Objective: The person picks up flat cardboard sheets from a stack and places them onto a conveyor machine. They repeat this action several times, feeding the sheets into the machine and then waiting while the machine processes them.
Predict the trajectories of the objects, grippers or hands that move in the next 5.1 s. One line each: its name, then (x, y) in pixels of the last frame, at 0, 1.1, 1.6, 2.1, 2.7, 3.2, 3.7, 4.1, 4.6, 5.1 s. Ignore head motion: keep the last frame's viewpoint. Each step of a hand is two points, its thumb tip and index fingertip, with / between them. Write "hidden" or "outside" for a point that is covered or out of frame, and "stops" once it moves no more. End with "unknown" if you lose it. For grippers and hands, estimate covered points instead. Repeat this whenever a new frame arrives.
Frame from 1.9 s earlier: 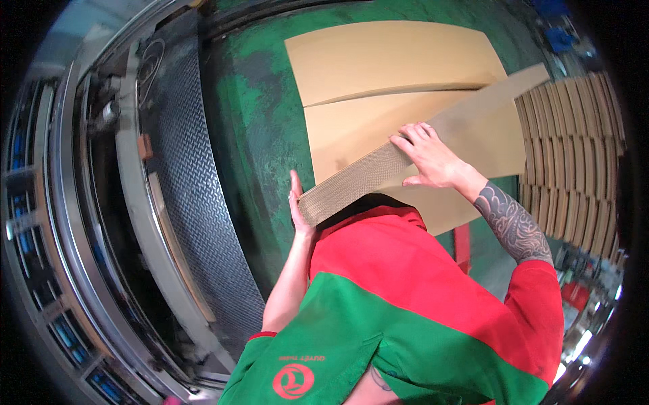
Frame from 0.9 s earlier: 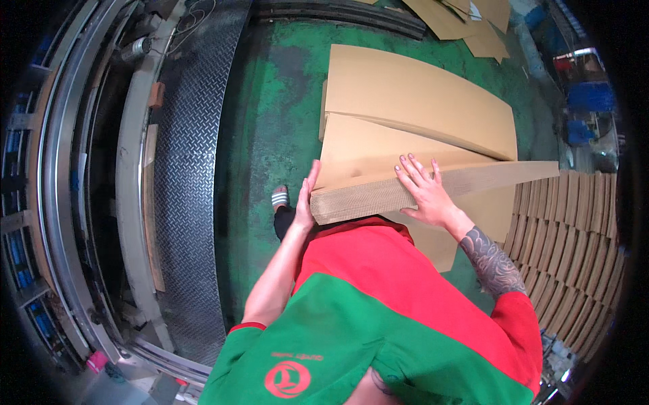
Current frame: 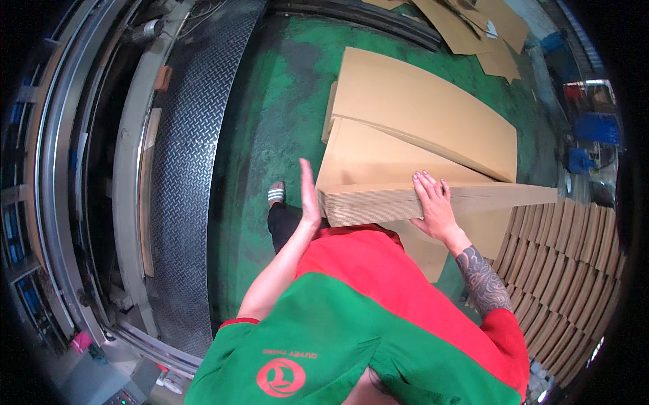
bundle of corrugated cardboard sheets: (426, 199) (433, 199) (431, 203) (440, 206) (424, 190) (352, 206) (237, 218) (155, 246) (80, 268) (31, 246)
left hand: (307, 175)/(303, 160) (296, 167)/(296, 154) (304, 170)/(306, 153) (325, 214)/(323, 186) (91, 247)/(83, 204) (180, 291)/(157, 245) (148, 302)/(142, 272) (147, 313)/(144, 299) (163, 381)/(154, 368) outside/(111, 397)
right hand: (414, 219)/(416, 175) (413, 219)/(414, 178) (413, 222)/(415, 182) (426, 226)/(431, 193) (505, 226)/(501, 220) (452, 186)/(430, 164) (473, 200)/(451, 166) (376, 179)/(346, 134) (95, 123)/(88, 123) (55, 154)/(51, 164)

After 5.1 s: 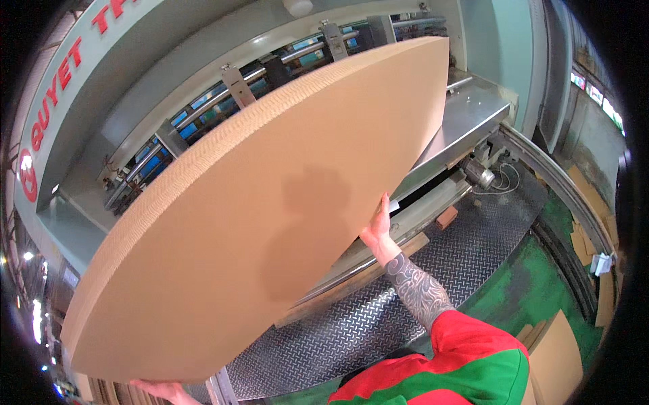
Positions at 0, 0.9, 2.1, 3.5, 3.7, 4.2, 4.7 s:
bundle of corrugated cardboard sheets: (269, 208) (273, 178) (267, 174) (301, 156) (298, 156) (301, 149) (293, 129)
left hand: (130, 382)/(129, 360) (188, 259)/(194, 248) (206, 257)/(208, 246) (190, 213)/(209, 221) (179, 233)/(197, 234) (187, 227)/(189, 233) (174, 207)/(175, 204)
right hand: (387, 191)/(364, 184) (287, 85)/(296, 84) (304, 69)/(313, 72) (365, 121)/(369, 129) (365, 120)/(370, 130) (375, 113)/(400, 119) (371, 86)/(389, 96)

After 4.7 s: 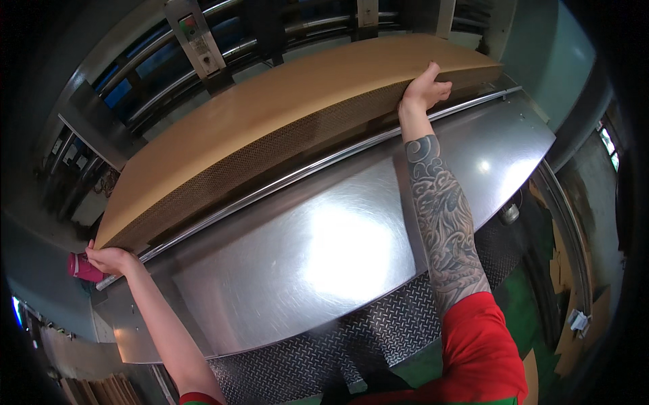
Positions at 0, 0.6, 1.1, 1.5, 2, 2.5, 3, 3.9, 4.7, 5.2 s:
bundle of corrugated cardboard sheets: (279, 116) (280, 111) (287, 115) (290, 111) (299, 109) (298, 110) (287, 117) (270, 115) (266, 106) (266, 106)
left hand: (88, 249)/(91, 237) (91, 241)/(94, 228) (119, 231)/(124, 230) (121, 242)/(129, 230) (115, 231)/(121, 228) (117, 229)/(121, 224) (115, 239)/(118, 225) (113, 229)/(115, 231) outside (176, 404)/(169, 404)
right hand: (433, 62)/(446, 83) (423, 55)/(441, 77) (412, 77)/(431, 89) (428, 79)/(433, 103) (424, 73)/(425, 91) (429, 72)/(441, 96) (440, 77)/(440, 90) (443, 76)/(444, 93) (392, 357)/(394, 346) (371, 342)/(373, 340)

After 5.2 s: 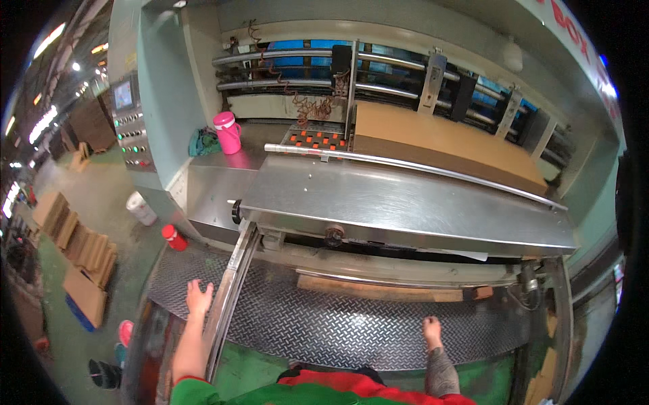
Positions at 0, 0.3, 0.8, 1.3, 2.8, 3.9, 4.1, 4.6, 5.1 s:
left hand: (212, 287)/(199, 283) (232, 302)/(222, 301) (232, 302)/(220, 298) (229, 298)/(217, 303) stops
right hand: (421, 321)/(421, 323) (358, 376)/(363, 375) (363, 373)/(369, 371) (385, 399)/(388, 396) outside outside/(391, 401) stops

